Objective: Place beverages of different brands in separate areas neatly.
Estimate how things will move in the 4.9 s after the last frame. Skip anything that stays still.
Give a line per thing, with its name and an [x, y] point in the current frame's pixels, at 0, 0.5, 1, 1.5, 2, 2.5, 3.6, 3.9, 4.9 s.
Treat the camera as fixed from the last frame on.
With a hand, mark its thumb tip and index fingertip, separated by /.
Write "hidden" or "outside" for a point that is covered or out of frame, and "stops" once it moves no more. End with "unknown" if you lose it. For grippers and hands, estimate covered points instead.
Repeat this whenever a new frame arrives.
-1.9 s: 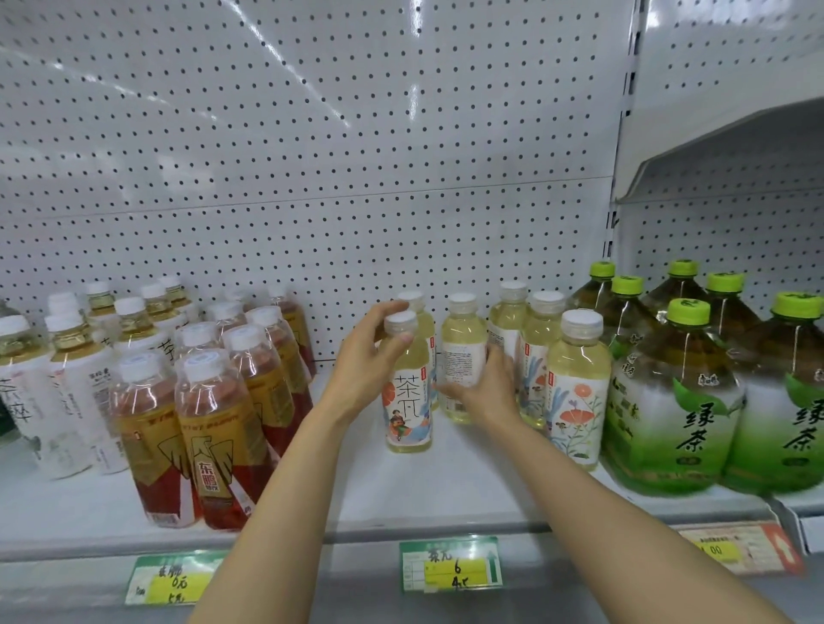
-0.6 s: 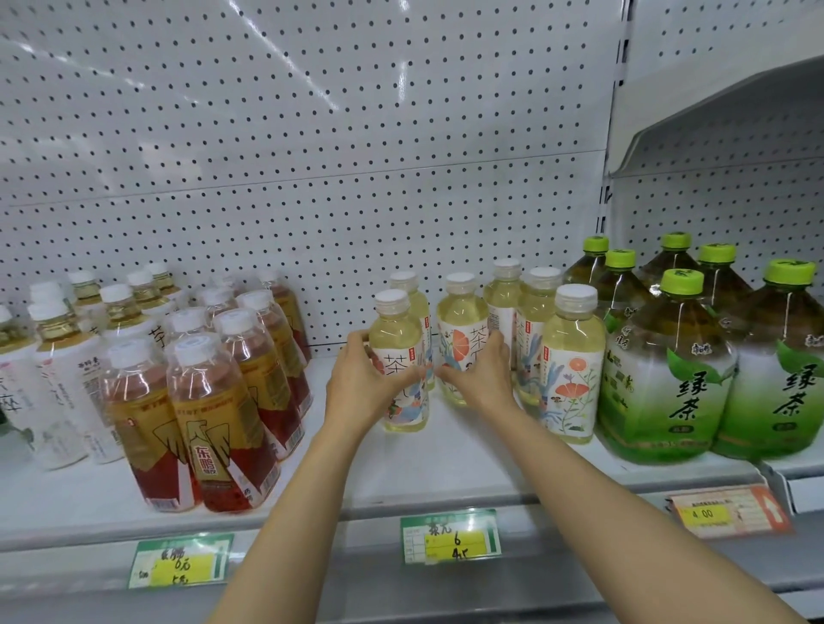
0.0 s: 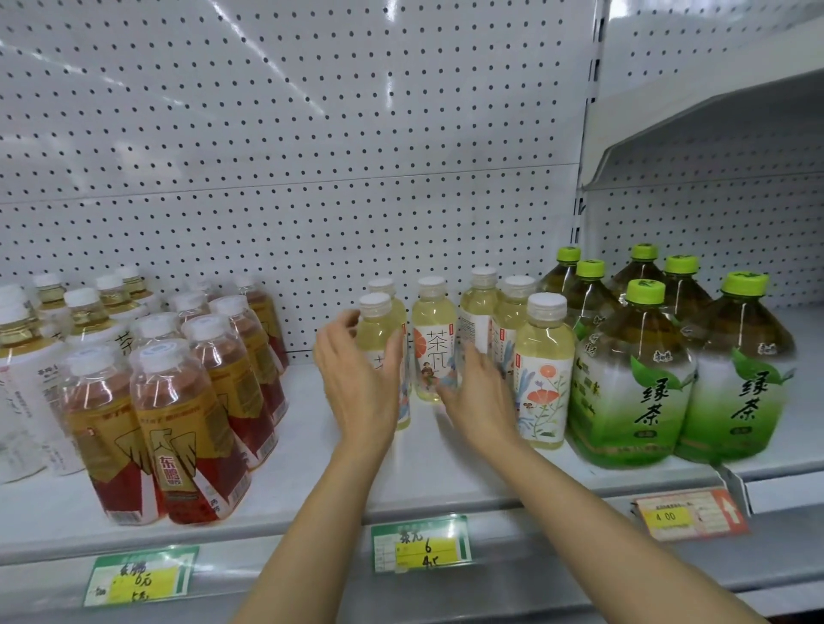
yellow Tea Pi bottle: [380, 347] [375, 302] stops
yellow Tea Pi bottle: [479, 315] [479, 315] [479, 315] [479, 315] [479, 315] [479, 315] [479, 315] [479, 315] [504, 357]
yellow Tea Pi bottle: [510, 332] [510, 332] [537, 351] [521, 344] [486, 345] [457, 373] [449, 362] [449, 360] [434, 294]
yellow Tea Pi bottle: [542, 373] [530, 358] [336, 358] [333, 393] [342, 392] [344, 394] [381, 380] stops
left hand: [400, 330]/[356, 312] [560, 377]/[520, 347] [375, 351]/[334, 349] [369, 384]/[322, 368] [381, 392]/[330, 368] [379, 402]/[330, 370] [425, 423]/[359, 406] [418, 422]/[377, 384] [408, 426]/[384, 382]
right hand: [438, 380]/[461, 346] [495, 460]/[498, 441] [487, 391]/[539, 342] [465, 368]/[533, 346] [454, 363]/[521, 338] [451, 404]/[464, 361] [452, 381]/[457, 349] [450, 377]/[461, 345] [482, 376]/[512, 347]

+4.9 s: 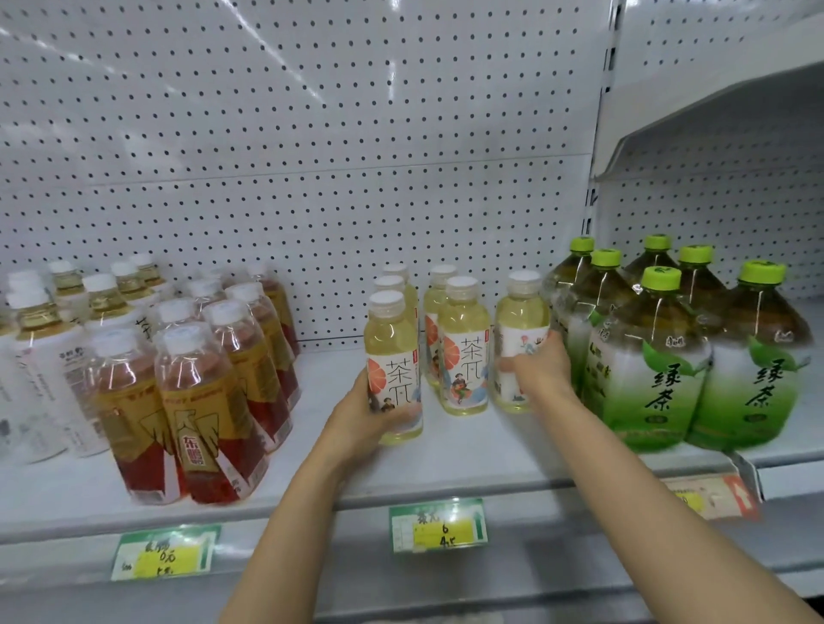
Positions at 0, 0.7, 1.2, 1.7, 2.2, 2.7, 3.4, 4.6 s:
yellow Tea Pi bottle: [521, 342] [464, 377] [456, 364] [456, 359] [452, 367] [453, 365] [455, 358] [455, 358]
red and gold Dongpeng bottle: [134, 418] [134, 418] [134, 418] [134, 418] [134, 418] [134, 418] [134, 418] [8, 429]
red and gold Dongpeng bottle: [210, 416] [210, 416] [210, 416] [210, 416] [210, 416] [210, 416] [210, 416] [295, 404]
left hand: [423, 412]/[397, 369] [425, 412]/[379, 339] [333, 271]/[345, 286] [384, 298]/[419, 326] [409, 406]/[405, 365] [414, 407]/[403, 357] [397, 410]/[367, 366] [82, 416]/[46, 382]
right hand: [495, 364]/[525, 336] [438, 395]/[477, 335] [439, 400]/[467, 317] [442, 400]/[466, 319] [440, 397]/[456, 347] [478, 311]/[468, 310] [478, 342]/[481, 324] [237, 391]/[292, 322]

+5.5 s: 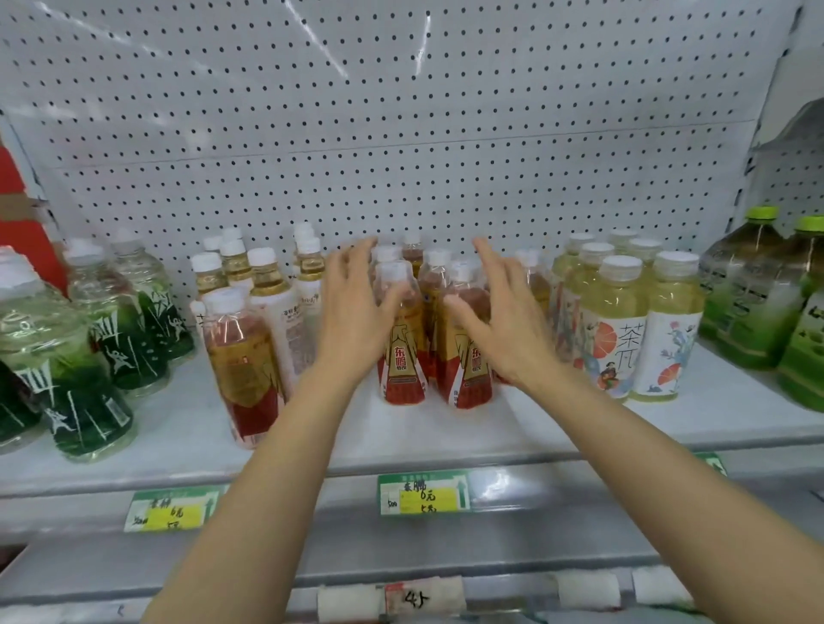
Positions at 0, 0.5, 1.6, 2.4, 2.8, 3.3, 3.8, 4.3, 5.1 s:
red and gold Dongpeng bottle: [402, 337] [337, 362] [320, 355] stops
red and gold Dongpeng bottle: [465, 337] [523, 349] [548, 344] stops
red and gold Dongpeng bottle: [386, 260] [386, 260] [389, 307] [380, 308] [396, 295] [459, 261] [458, 251] stops
red and gold Dongpeng bottle: [435, 302] [435, 302] [435, 302] [445, 312] [490, 299] [515, 273] [521, 270] stops
red and gold Dongpeng bottle: [363, 283] [363, 283] [363, 283] [363, 283] [363, 283] [363, 283] [376, 267] [384, 270] [390, 276]
red and gold Dongpeng bottle: [412, 255] [412, 255] [412, 255] [412, 255] [412, 255] [412, 255] [412, 255] [418, 276] [432, 279]
left hand: [405, 279]/[372, 239] [361, 342]/[333, 275] [397, 269]/[402, 243] [384, 281]/[396, 257] [400, 276]/[410, 252] [472, 257]/[478, 234] [384, 256]/[377, 253] [387, 263]/[392, 243] [401, 261]/[414, 246]
right hand: [448, 294]/[479, 235] [498, 336]/[531, 259] [444, 264]/[445, 220] [425, 274]/[431, 239] [469, 267]/[490, 240] [524, 254]/[510, 243] [469, 212]/[478, 197] [417, 245]/[416, 224] [437, 271]/[432, 245]

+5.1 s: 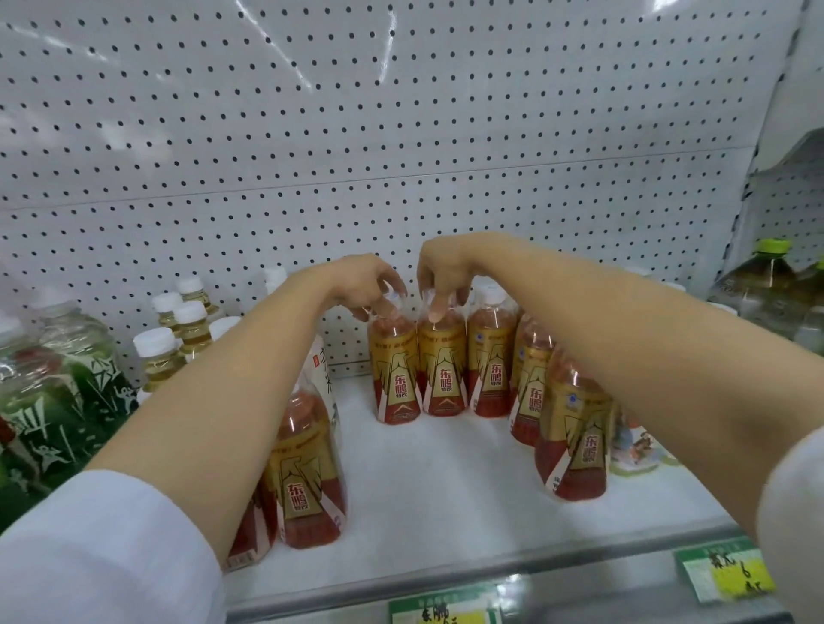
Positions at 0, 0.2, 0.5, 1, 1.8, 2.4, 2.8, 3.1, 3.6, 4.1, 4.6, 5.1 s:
red and gold Dongpeng bottle: [250, 530] [250, 530] [250, 530] [250, 530] [250, 530] [250, 530] [250, 530] [250, 530] [250, 530] [324, 579] [392, 522] [400, 504]
red and gold Dongpeng bottle: [305, 466] [305, 466] [305, 466] [305, 466] [398, 413] [396, 407] [393, 401] [395, 395] [403, 362] stops
red and gold Dongpeng bottle: [574, 425] [574, 425] [574, 425] [574, 425] [574, 425] [574, 425] [574, 425] [574, 425] [574, 425] [583, 418] [554, 412] [510, 429]
red and gold Dongpeng bottle: [491, 352] [491, 352] [491, 352] [502, 370] [502, 336] [456, 400] [451, 390] [449, 384] [448, 320] stops
red and gold Dongpeng bottle: [443, 356] [443, 357] [443, 354] [438, 297] stops
left hand: [394, 311]/[406, 291] [394, 310]/[406, 289] [395, 312]/[398, 281] [347, 393]/[338, 353] [413, 354]/[415, 332] [413, 402]/[381, 361] [407, 422]/[374, 390] [407, 414]/[387, 388] [235, 485]/[142, 471] [383, 496]/[299, 471] [439, 503]/[356, 453] [440, 498]/[373, 449]
right hand: [435, 323]/[425, 288] [433, 322]/[425, 287] [428, 318]/[423, 281] [492, 315]/[480, 286] [480, 279]/[466, 239] [443, 332]/[442, 299] [417, 395]/[461, 368] [421, 393]/[456, 371] [560, 516]/[566, 468] [551, 477]/[618, 421] [535, 459]/[593, 404] [482, 491]/[525, 424]

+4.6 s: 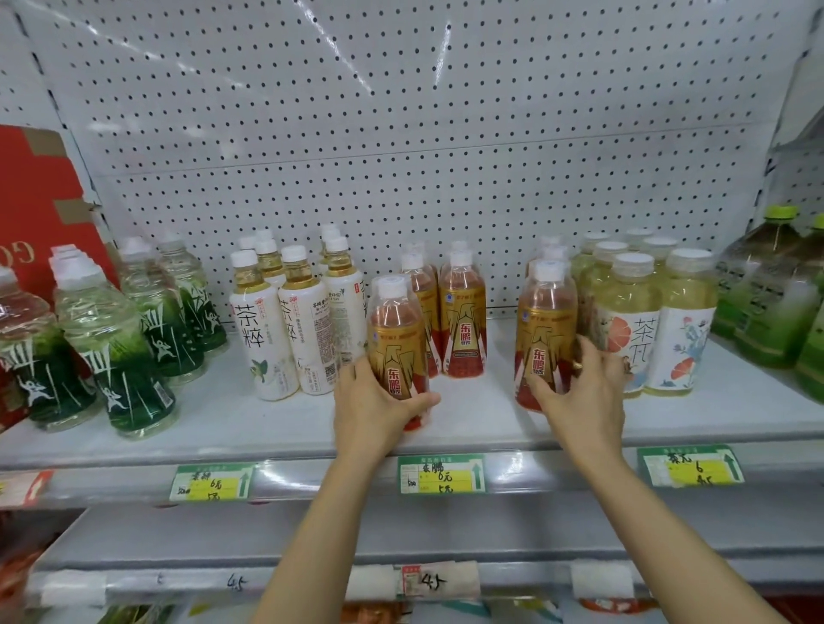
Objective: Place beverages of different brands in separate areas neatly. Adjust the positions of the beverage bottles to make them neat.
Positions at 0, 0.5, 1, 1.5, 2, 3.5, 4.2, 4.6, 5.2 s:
red and gold Dongpeng bottle: [398, 354] [405, 348] [412, 338] [414, 336] [417, 327] [406, 292] stops
red and gold Dongpeng bottle: [547, 257] [547, 257] [547, 257] [547, 257] [547, 316] [376, 353] [399, 361] [405, 360] [411, 355]
red and gold Dongpeng bottle: [546, 337] [506, 347] [469, 337] [470, 336] [464, 275] stops
red and gold Dongpeng bottle: [536, 258] [536, 258] [536, 258] [536, 258] hidden [547, 303] [550, 309] [475, 355] [470, 354]
left hand: [443, 394]/[382, 360] [444, 390]/[396, 359] [448, 383]/[405, 351] [462, 375]/[386, 317] [479, 367]/[382, 298] [411, 354]/[342, 324] [433, 410]/[389, 343] [438, 415]/[398, 352] [430, 405]/[411, 355]
right hand: [527, 375]/[582, 335] [479, 391]/[523, 351] [445, 377]/[481, 339] [454, 358]/[474, 325] [526, 271]/[549, 244] [519, 269]/[553, 226] [537, 271]/[542, 220] [457, 316]/[478, 257] [461, 393]/[476, 334]

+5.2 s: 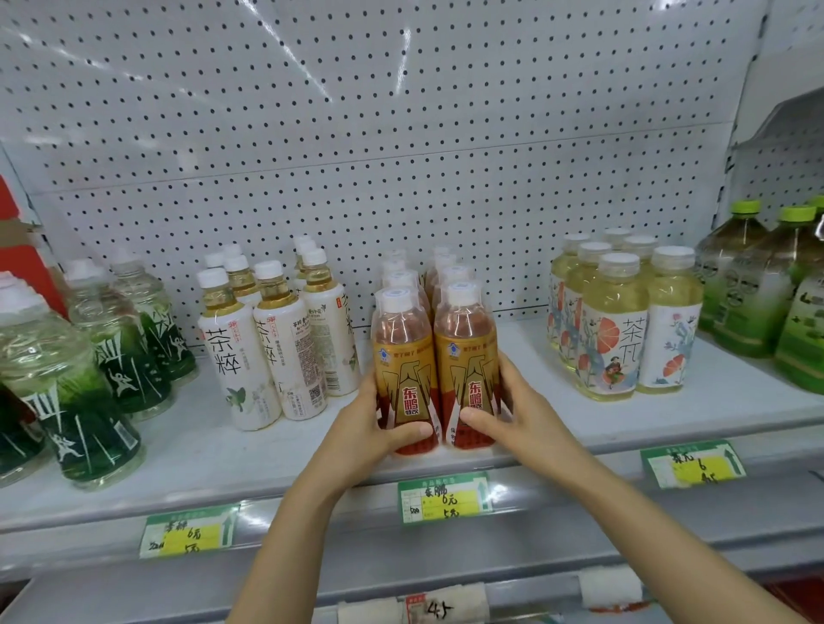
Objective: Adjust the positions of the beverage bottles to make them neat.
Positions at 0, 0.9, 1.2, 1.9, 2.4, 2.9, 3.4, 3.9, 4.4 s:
white-label Chacui tea bottle: [237, 352] [237, 352] [237, 352] [238, 351] [193, 372] [152, 367] stops
white-label Chacui tea bottle: [287, 342] [287, 342] [287, 342] [287, 342] [288, 341] [295, 362] [492, 245] [557, 326] [534, 328]
white-label Chacui tea bottle: [330, 323] [330, 323] [330, 323] [330, 323] [330, 323] [330, 323] [327, 324] [322, 342] [320, 354]
left hand: [428, 423]/[402, 370] [430, 414]/[412, 377] [415, 436]/[373, 362] [267, 360]/[219, 338] [227, 385]/[177, 350] [210, 372]/[130, 330] [360, 335]/[314, 301] [340, 364]/[333, 313] [339, 370]/[326, 329]
right hand: [460, 408]/[471, 344] [464, 397]/[480, 347] [468, 404]/[498, 347] [298, 405]/[312, 351] [266, 367]/[324, 329] [268, 395]/[317, 361] [452, 315]/[515, 261] [530, 352]/[576, 335] [532, 320]/[575, 312]

